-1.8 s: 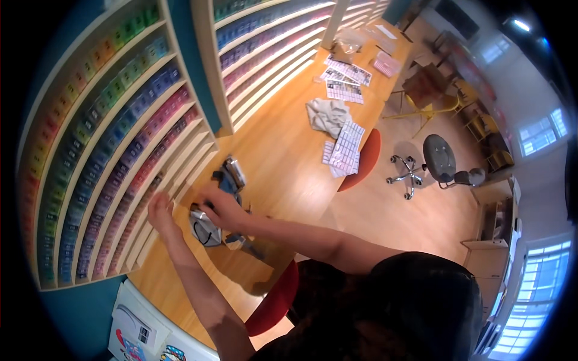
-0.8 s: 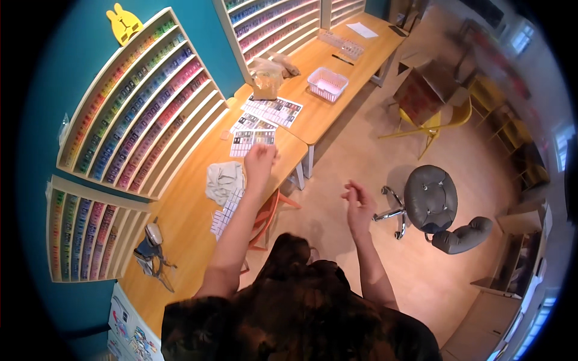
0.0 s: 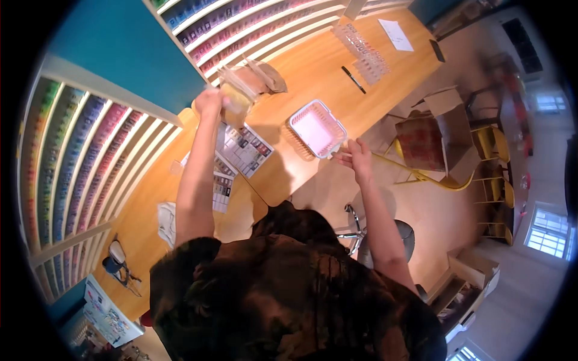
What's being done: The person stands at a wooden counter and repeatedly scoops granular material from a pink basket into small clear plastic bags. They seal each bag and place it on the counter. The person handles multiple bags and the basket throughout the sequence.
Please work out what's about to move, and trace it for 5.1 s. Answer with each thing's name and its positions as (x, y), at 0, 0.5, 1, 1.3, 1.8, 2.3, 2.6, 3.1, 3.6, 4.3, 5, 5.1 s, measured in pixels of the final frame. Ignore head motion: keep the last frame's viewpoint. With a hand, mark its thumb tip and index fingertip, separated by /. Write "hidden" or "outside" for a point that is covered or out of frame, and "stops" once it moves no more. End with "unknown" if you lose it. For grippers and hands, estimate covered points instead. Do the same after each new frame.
clear zip bag of golden beads: (235, 104) (237, 137) (318, 109) (327, 112) (324, 107) (330, 105) (331, 111) (331, 109) (330, 106) (331, 105) (334, 100) (335, 100)
pink plastic basket: (317, 128) (309, 114) (318, 112) (317, 113) (326, 109) stops
small clear plastic box: hidden hidden hidden hidden hidden hidden hidden hidden hidden (328, 67) (336, 83) (344, 89)
small clear plastic box: hidden hidden hidden hidden hidden hidden hidden hidden hidden (321, 65) (332, 72) (332, 72)
left hand: (222, 89)/(219, 93) (220, 122)/(229, 119) (300, 99)/(306, 100) (316, 107)/(318, 110) (332, 98)/(329, 102) (324, 103)/(323, 107) (325, 104)/(323, 109) (323, 109)/(312, 108) (333, 111)/(320, 108) (334, 110)/(323, 105) (337, 104)/(322, 86) (350, 96)/(337, 74)
right hand: (348, 143)/(355, 142) (334, 118)/(345, 109) (334, 113)/(335, 111) (334, 114)/(336, 114) (331, 109)/(331, 106) (333, 105)/(336, 106) (336, 99)/(339, 104) (352, 81)/(352, 81) (365, 71)/(362, 61) (330, 71)/(330, 62) (335, 75)/(329, 82) (340, 84)/(333, 92)

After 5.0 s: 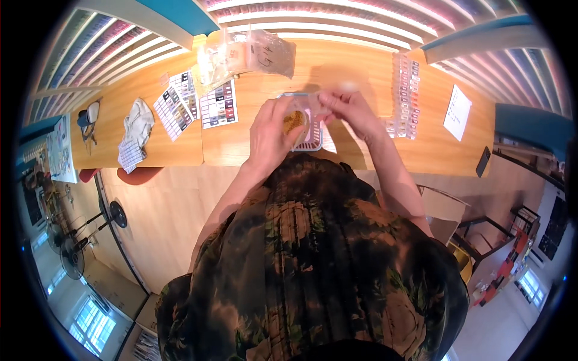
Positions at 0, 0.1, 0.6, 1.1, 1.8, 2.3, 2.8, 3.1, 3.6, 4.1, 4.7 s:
clear zip bag of golden beads: (294, 121) (292, 123) (292, 123) (292, 123) (290, 125) (290, 127) (296, 130) (294, 131) (282, 143) stops
small clear plastic box: (320, 105) (313, 118) (302, 147) (301, 145) (292, 122) (294, 121) (301, 123) (300, 124) (301, 126) (302, 113) (322, 67)
left hand: (300, 126)/(294, 100) (312, 130)/(309, 99) (314, 152)/(314, 123) (307, 160)/(302, 128) (291, 133)/(285, 136) (292, 130)/(291, 133) (293, 130)/(292, 133) (295, 130)/(292, 134) (300, 138)/(292, 114) (308, 122)/(300, 106) (273, 97)/(276, 94)
right hand: (322, 97)/(316, 100) (314, 111)/(307, 112) (315, 136)/(302, 129) (329, 134)/(323, 130) (297, 121)/(302, 113) (298, 126)/(301, 122) (313, 118)/(316, 122) (312, 119)/(314, 122) (320, 118)/(319, 121) (313, 116)/(311, 104) (325, 68)/(335, 59)

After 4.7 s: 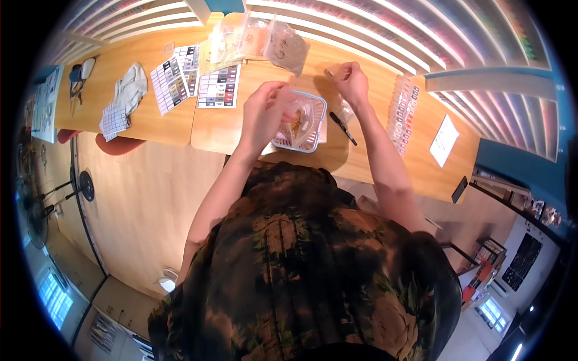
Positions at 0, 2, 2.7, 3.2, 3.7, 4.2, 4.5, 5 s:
small clear plastic box: (346, 115) (303, 121) (315, 122) (317, 121) (313, 113) (318, 114) (341, 89) (353, 75)
left hand: (287, 88)/(288, 87) (291, 139)/(292, 127) (294, 141)/(294, 126) (291, 137)/(289, 120) (315, 125)/(311, 101) (320, 119)/(319, 108) (307, 102)/(309, 100) (257, 112)/(267, 112)
right hand: (333, 74)/(344, 68) (301, 120)/(305, 119) (321, 123)/(324, 125) (332, 124)/(333, 125) (351, 108)/(339, 109) (322, 126)/(330, 114) (341, 98)/(352, 84) (344, 80)/(359, 73)

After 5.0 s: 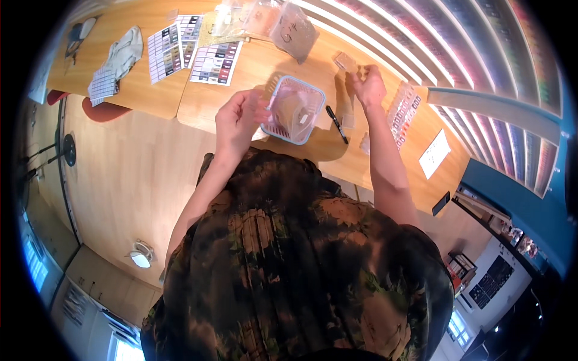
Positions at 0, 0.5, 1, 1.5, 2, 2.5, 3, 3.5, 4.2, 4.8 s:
small clear plastic box: (359, 73) (344, 59) stops
small clear plastic box: hidden (344, 111) (319, 148) (322, 130) (297, 111) (307, 116) (311, 117) (312, 117) (315, 112) (317, 111)
left hand: (253, 94)/(263, 96) (316, 126)/(317, 99) (317, 158)/(327, 133) (305, 142)/(307, 111) (285, 130)/(284, 122) (289, 131)/(286, 117) (289, 130)/(285, 118) (288, 131)/(283, 117) (313, 126)/(317, 98) (315, 116)/(314, 105)
right hand: (348, 76)/(364, 72) (343, 114)/(346, 104) (323, 146)/(315, 132) (335, 133)/(335, 133) (296, 110)/(302, 109) (312, 114)/(315, 117) (319, 117)/(323, 122) (322, 118)/(324, 121) (344, 113)/(335, 115) (328, 116)/(332, 110)

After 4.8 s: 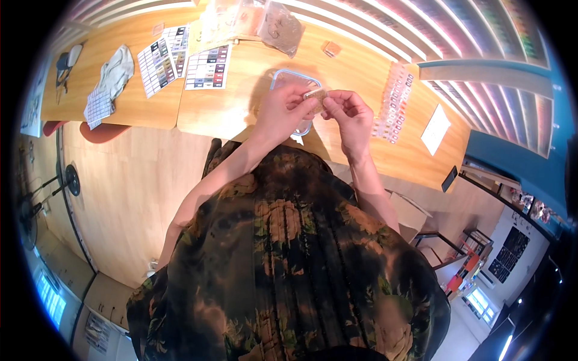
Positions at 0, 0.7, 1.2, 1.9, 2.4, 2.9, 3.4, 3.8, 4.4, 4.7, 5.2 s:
clear zip bag of golden beads: hidden (296, 103) (296, 103) (293, 105) (294, 104) (287, 105) (282, 105) (283, 103) (305, 95) (303, 105) (317, 107)
small clear plastic box: (315, 97) (338, 51) (334, 46) stops
bunch of small clear plastic boxes: (369, 126) (369, 126) (372, 124) (333, 81) (343, 82) stops
left hand: (314, 102)/(311, 93) (271, 96)/(275, 93) (283, 90)/(286, 90) (278, 100)/(276, 95) (286, 126)/(281, 121) (269, 120)/(265, 126) (262, 109)/(257, 111) (275, 96)/(269, 96) (298, 77)/(298, 68) (299, 65)/(296, 57) (322, 71)/(318, 62)
right hand: (326, 101)/(330, 94) (340, 47)/(342, 48) (369, 136)/(375, 112) (332, 91)/(336, 74) (314, 93)/(307, 85) (300, 80)/(300, 80) (292, 79)/(290, 78) (294, 76)/(291, 75) (341, 53)/(291, 56) (347, 137)/(273, 89) (305, 139)/(280, 93)

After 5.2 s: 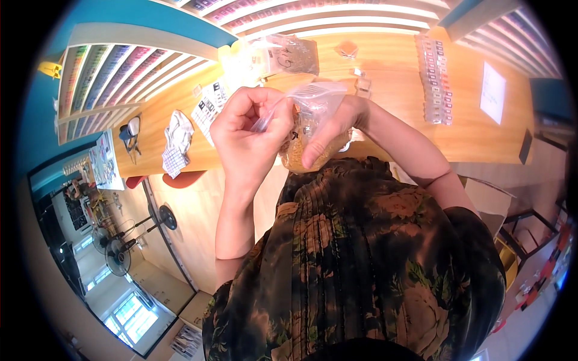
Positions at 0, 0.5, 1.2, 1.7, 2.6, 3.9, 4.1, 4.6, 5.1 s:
clear zip bag of golden beads: (312, 131) (314, 143) (324, 154) (318, 146) (324, 146) (329, 135) (325, 137) (313, 129) (305, 119)
left hand: (289, 104)/(281, 99) (300, 122)/(289, 99) (309, 116)/(305, 112) (295, 92)/(298, 97) (292, 118)/(291, 114) (294, 107)/(291, 107) (291, 106)/(288, 106) (296, 106)/(295, 109) (291, 102)/(287, 105)
right hand: (302, 164)/(273, 133) (296, 162)/(279, 150) (297, 167)/(290, 167) (290, 153)/(285, 148) (300, 154)/(295, 150) (303, 134)/(294, 132) (299, 134)/(290, 133) (310, 143)/(290, 122) (293, 89)/(295, 90)

